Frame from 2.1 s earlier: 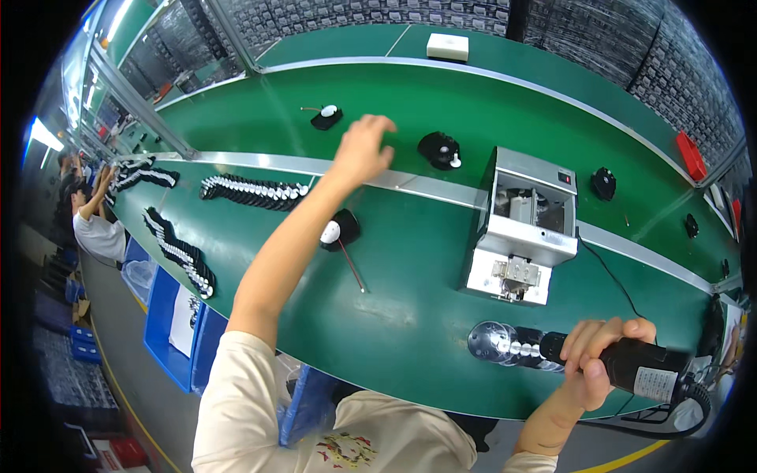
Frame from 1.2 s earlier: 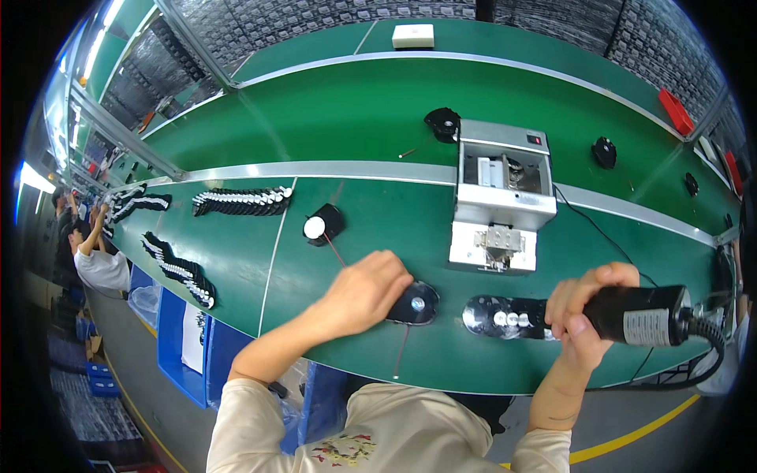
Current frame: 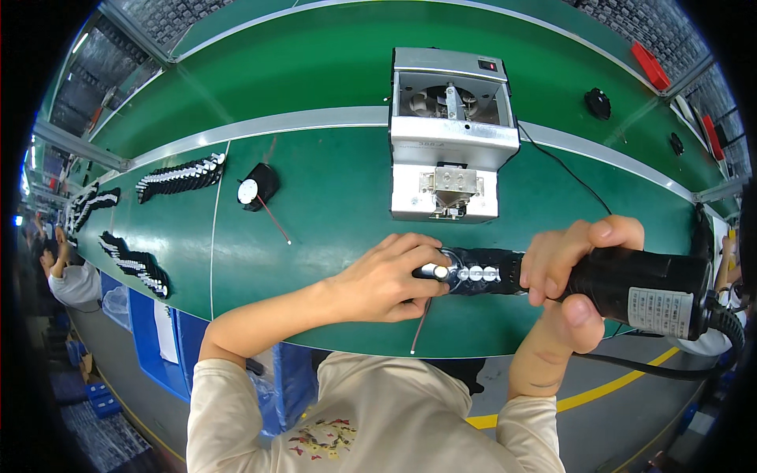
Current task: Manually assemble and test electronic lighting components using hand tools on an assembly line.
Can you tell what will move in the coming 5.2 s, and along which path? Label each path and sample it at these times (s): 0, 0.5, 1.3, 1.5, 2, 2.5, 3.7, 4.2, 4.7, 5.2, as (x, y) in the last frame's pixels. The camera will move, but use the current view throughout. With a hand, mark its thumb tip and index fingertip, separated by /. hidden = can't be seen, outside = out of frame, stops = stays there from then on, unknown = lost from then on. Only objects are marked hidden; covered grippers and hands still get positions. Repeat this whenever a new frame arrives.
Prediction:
black electric screwdriver: (621, 285) (587, 154) (541, 251) (531, 246) (511, 262) (545, 142) (500, 325) (611, 328) (605, 314) (626, 317)
black lamp module with red wire: (428, 273) (421, 269) (415, 271) (415, 271) (417, 272) (421, 273) (426, 275) (370, 284) (367, 67) (367, 67)
black lamp module with red wire: (257, 187) (257, 187) (257, 187) (257, 187) (257, 187) (257, 187) (257, 187) (257, 187) (257, 187) (264, 246)
left hand: (424, 298)/(442, 290) (434, 297)/(437, 289) (423, 300)/(436, 294) (422, 299)/(434, 294) (425, 300)/(436, 295) (426, 300)/(437, 292) (424, 308)/(435, 298) (364, 294)/(383, 279) (257, 207)/(252, 168) (254, 263)/(275, 198)
right hand: (567, 308)/(600, 217) (532, 155)/(558, 70) (501, 260)/(535, 190) (477, 253)/(520, 202) (450, 265)/(491, 225) (506, 134)/(520, 60) (441, 314)/(484, 285) (583, 337)/(646, 268) (548, 314)/(602, 256) (558, 320)/(612, 258)

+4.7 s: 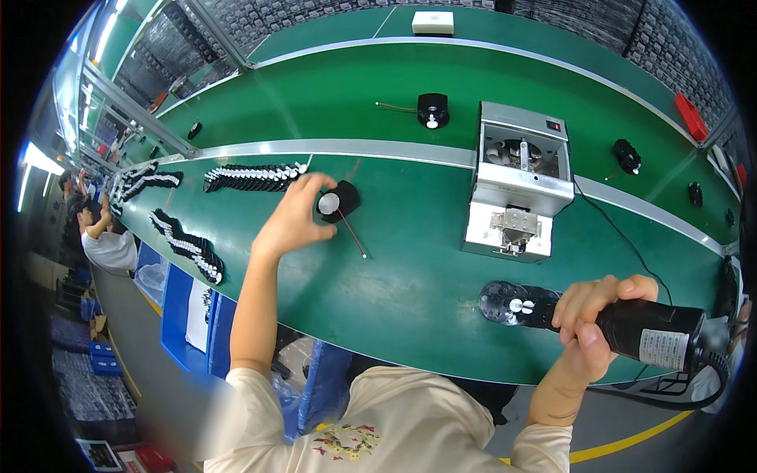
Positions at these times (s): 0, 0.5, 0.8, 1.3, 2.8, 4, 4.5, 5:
black electric screwdriver: (627, 328) (635, 334) (636, 339) (639, 348) (626, 301) (642, 211) (619, 328) (600, 361)
black lamp module with red wire: (337, 201) (341, 255) (457, 294) (489, 300) (479, 302) (483, 304) stops
left hand: (333, 219)/(335, 184) (324, 269)/(357, 214) (446, 317)/(470, 296) (483, 323)/(503, 316) (471, 323)/(485, 319) (474, 324)/(490, 321) stops
right hand: (585, 325)/(627, 284) (591, 333)/(635, 285) (590, 335)/(632, 285) (590, 334)/(632, 287) (533, 275)/(568, 238) (558, 192)/(569, 140) (540, 307)/(581, 257) (499, 331)/(536, 301)

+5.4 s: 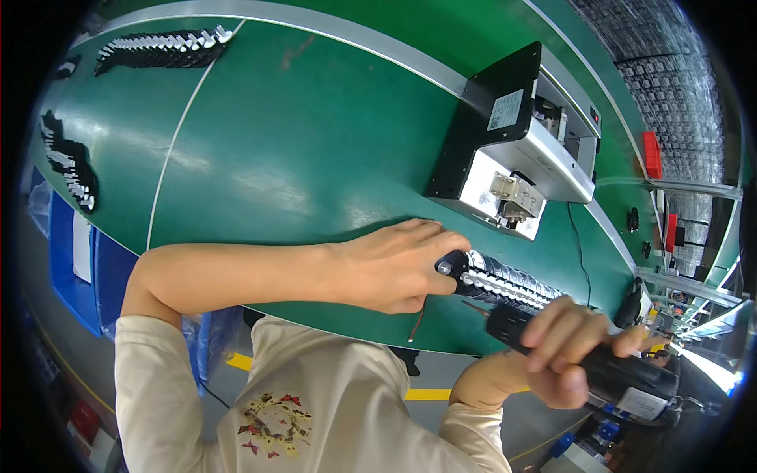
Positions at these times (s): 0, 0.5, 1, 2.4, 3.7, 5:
black electric screwdriver: (585, 357) (634, 351) (634, 314) (619, 272) (619, 272) (635, 300)
black lamp module with red wire: (447, 266) (397, 99) (612, 155) stops
black lamp module with red wire: outside outside outside outside hidden (457, 269)
left hand: (416, 295)/(443, 286) (348, 125)/(398, 74) (372, 172)/(381, 170) (367, 188)/(368, 186) outside (413, 283)/(442, 286)
right hand: (574, 370)/(629, 340) (617, 340)/(661, 306) (626, 312)/(638, 256) (471, 354)/(469, 352) (546, 310)/(610, 315) (634, 320)/(644, 254)

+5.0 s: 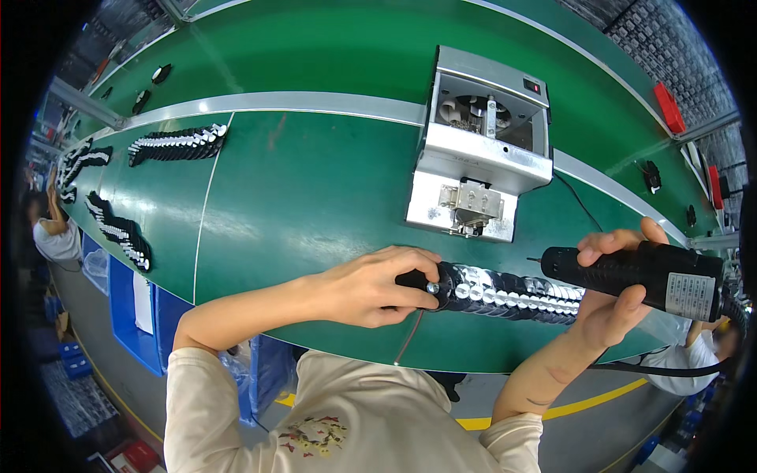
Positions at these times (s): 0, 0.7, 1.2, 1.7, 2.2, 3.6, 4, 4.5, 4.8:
black electric screwdriver: (639, 276) (635, 299) (640, 249) (583, 178) (532, 279) (564, 182) (530, 307) (494, 340) (545, 348)
black lamp module with red wire: (420, 283) (451, 283) (420, 278) (394, 269) (389, 272) (395, 270) stops
right hand: (637, 301)/(645, 214) (637, 372)/(645, 237) (659, 269)/(651, 154) (591, 172)/(577, 110) (529, 307)/(564, 237) (572, 189)/(577, 131) (514, 326)/(558, 262) (436, 349)/(483, 312) (535, 387)/(589, 327)

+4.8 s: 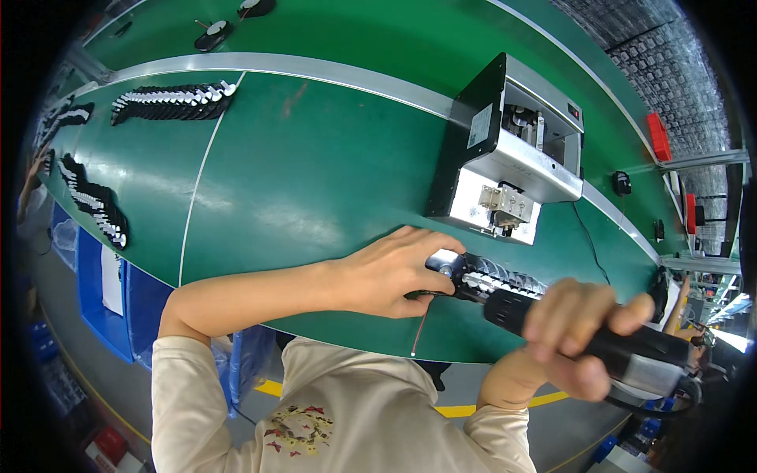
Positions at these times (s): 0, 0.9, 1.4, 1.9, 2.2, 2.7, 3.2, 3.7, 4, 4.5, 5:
black electric screwdriver: (591, 341) (629, 333) (614, 335) (586, 311) (550, 296) (621, 351) (629, 346) (628, 342) (631, 337) (624, 340) (645, 296)
black lamp module with red wire: (438, 267) (458, 15) stops
black lamp module with red wire: (213, 35) (240, 30) (189, 178) stops
black lamp module with red wire: (255, 6) (255, 6) (255, 6) (255, 6) (332, 6) (372, 103) (431, 273) (450, 272) (452, 271) (457, 274) (445, 276)
left hand: (422, 300)/(448, 291) (237, 41)/(229, 4) (195, 210)/(189, 122) (275, 19)/outside (314, 33)/(347, 1) (289, 203)/(353, 156) (421, 297)/(439, 290) (434, 298)/(455, 293) (433, 299)/(458, 293) (444, 304)/(464, 290) (430, 301)/(454, 293)
right hand: (583, 372)/(620, 325) (600, 345)/(630, 307) (597, 371)/(634, 327) (598, 354)/(634, 307) (597, 350)/(632, 304) (586, 364)/(623, 321) (586, 358)/(625, 311) (584, 361)/(627, 316) (588, 361)/(631, 313) (580, 364)/(629, 316) (638, 319)/(665, 254)

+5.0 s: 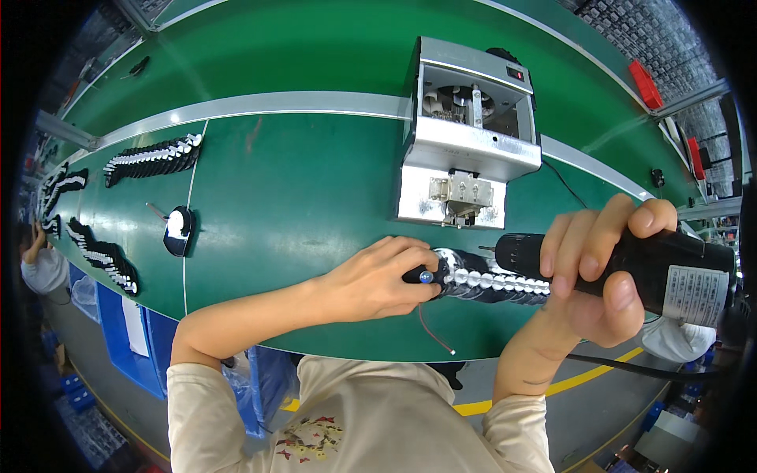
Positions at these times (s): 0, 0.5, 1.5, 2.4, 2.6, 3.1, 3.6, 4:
black electric screwdriver: (621, 268) (590, 197) (537, 283) (595, 195) (578, 168) (542, 303) (515, 344) (601, 329)
right hand: (616, 299)/(641, 208) (571, 185)/(584, 118) (480, 289)/(522, 244) (582, 188)/(596, 108) (553, 172)/(568, 111) (513, 318)/(559, 262) (455, 343)/(496, 312) (616, 357)/(667, 285)

